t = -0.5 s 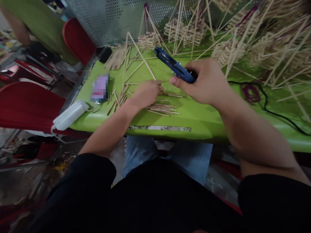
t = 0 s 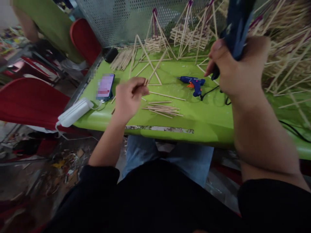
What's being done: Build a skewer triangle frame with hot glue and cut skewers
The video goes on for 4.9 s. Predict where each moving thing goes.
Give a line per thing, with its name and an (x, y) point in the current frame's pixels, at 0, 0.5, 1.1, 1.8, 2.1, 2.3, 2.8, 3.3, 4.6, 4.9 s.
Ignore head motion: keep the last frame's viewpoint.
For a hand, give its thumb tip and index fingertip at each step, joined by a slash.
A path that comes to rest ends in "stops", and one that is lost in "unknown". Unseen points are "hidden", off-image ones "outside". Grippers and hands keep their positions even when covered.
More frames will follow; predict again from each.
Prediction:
blue cutting pliers: (237, 32) (191, 78) (164, 106) (161, 112) (160, 113) (160, 113) (160, 115) (159, 115) (180, 69) (184, 68)
bamboo skewer: (155, 69) (129, 93) (147, 98) (153, 100) (152, 100) (151, 99) (150, 99) (144, 103) (156, 102) hidden
short bamboo measuring stick: hidden (134, 108) (143, 116) hidden hidden hidden hidden (144, 132) hidden hidden
left hand: (145, 87)/(148, 87) (137, 104)/(135, 106) (147, 114)/(146, 115) (148, 117)/(148, 118) (149, 120)/(149, 118) (149, 120)/(149, 119) (149, 121)/(149, 120) (149, 122)/(147, 123) (159, 98)/(162, 99) (160, 94)/(161, 95)

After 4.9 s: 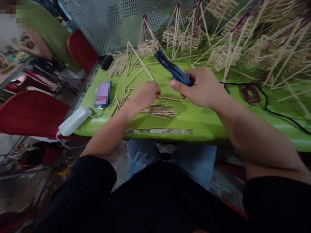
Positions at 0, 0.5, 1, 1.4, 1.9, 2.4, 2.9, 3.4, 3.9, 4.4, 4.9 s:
blue cutting pliers: (175, 70) (190, 54) (174, 74) (162, 100) (160, 107) (160, 106) (159, 108) (151, 115) (145, 113) (173, 74) (179, 70)
bamboo skewer: (168, 98) (148, 71) (117, 101) (110, 97) (126, 103) (121, 107) (120, 109) (125, 114) (142, 129) (152, 112) hidden
short bamboo measuring stick: hidden hidden (132, 115) (139, 111) (141, 114) (142, 116) (143, 118) (139, 131) (138, 130) (148, 107) (157, 103)
left hand: (156, 96)/(158, 98) (145, 84)/(142, 87) (134, 109)/(133, 111) (142, 108)/(141, 109) (145, 113)/(146, 112) (147, 112)/(150, 112) (147, 115)/(145, 115) (138, 122)/(139, 123) (137, 119)/(137, 121) (148, 106)/(148, 106) (157, 102)/(157, 102)
right hand: (166, 81)/(176, 89) (175, 66)/(184, 81) (165, 87)/(170, 94) (156, 109)/(164, 98) (156, 114)/(166, 103) (156, 112)/(172, 108) (155, 116)/(167, 111) (147, 123)/(163, 121) (139, 119)/(155, 115) (165, 86)/(187, 90) (171, 78)/(182, 86)

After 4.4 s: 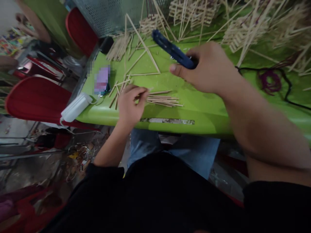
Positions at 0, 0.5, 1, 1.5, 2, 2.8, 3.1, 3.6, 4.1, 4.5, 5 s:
blue cutting pliers: (176, 52) (185, 48) (183, 60) (183, 60) (182, 61) (182, 60) (182, 62) stops
short bamboo measuring stick: (148, 95) (159, 91) hidden hidden hidden hidden hidden hidden hidden hidden hidden
left hand: (147, 93)/(147, 93) (159, 89)/(159, 90) (158, 91)/(159, 95) (158, 91)/(158, 94) (158, 89)/(159, 93) (159, 95)/(158, 97) (156, 94)/(155, 99) (155, 93)/(154, 99) (157, 92)/(154, 98) (154, 94)/(156, 99) (152, 94)/(154, 100)
right hand: (166, 68)/(192, 73) (175, 58)/(188, 70) (171, 73)/(185, 74) (172, 71)/(185, 73) (172, 71)/(185, 72) (171, 71)/(184, 73) (174, 74)/(183, 74) (174, 74)/(182, 74) (173, 75)/(182, 74) (172, 75)/(183, 73) (171, 70)/(183, 70)

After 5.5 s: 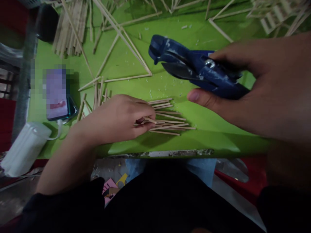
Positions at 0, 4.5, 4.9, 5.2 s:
blue cutting pliers: (202, 69) (202, 46) (214, 41) hidden
right hand: (185, 91)/(196, 84) (197, 62)/(203, 58) (210, 63)/(207, 61) unknown

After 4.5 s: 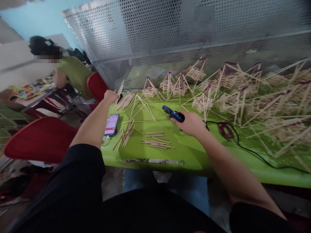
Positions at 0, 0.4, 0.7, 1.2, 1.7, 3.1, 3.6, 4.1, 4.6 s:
blue cutting pliers: (175, 115) (177, 114) (188, 114) (186, 114) (172, 121) (174, 130) (181, 121) (183, 123) (179, 125)
long bamboo skewer: hidden (115, 86) (156, 105) (170, 129) (168, 148) hidden (138, 128) (123, 131) (126, 132)
long bamboo skewer: hidden (112, 80) (161, 114) (170, 129) (167, 159) (182, 156) stops
long bamboo skewer: hidden (113, 81) (158, 107) (172, 127) (169, 153) (199, 151) stops
right hand: (173, 119)/(178, 118) (176, 120)/(177, 119) (171, 120)/(175, 121) (167, 121)/(175, 126) (162, 129)/(170, 135) (182, 134)/(184, 134) (184, 127)/(188, 126) (183, 129)/(189, 127) (178, 132)/(182, 127)

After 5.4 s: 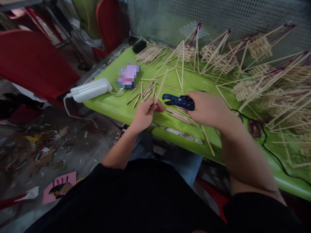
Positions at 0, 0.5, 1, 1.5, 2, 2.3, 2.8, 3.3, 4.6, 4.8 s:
blue cutting pliers: (180, 102) (173, 103) (173, 102) (168, 100) (160, 99) (158, 101) (202, 109) (206, 138) (263, 142) (247, 143)
long bamboo skewer: (161, 87) (171, 87) (169, 85) (159, 84) (150, 95) (147, 110) (161, 107) (174, 103) hidden hidden
long bamboo skewer: (207, 138) (207, 138) (207, 138) (207, 138) (207, 138) (207, 138) (207, 138) (207, 138) (159, 90) (161, 91)
left hand: (157, 102)/(161, 107) (163, 106)/(166, 109) (161, 106)/(164, 106) (158, 107)/(161, 104) (151, 107)/(152, 109) (150, 109)/(151, 110) (157, 111)/(162, 111) (175, 103)/(181, 102) (157, 106)/(157, 109) (157, 106)/(156, 109)
right hand: (185, 107)/(185, 103) (179, 109)/(174, 102) (177, 106)/(173, 103) (167, 108)/(177, 110) (156, 109)/(172, 109) (155, 110)/(172, 110) (198, 119)/(204, 118) (209, 146)/(211, 138) (231, 137)/(226, 134) (218, 138)/(216, 135)

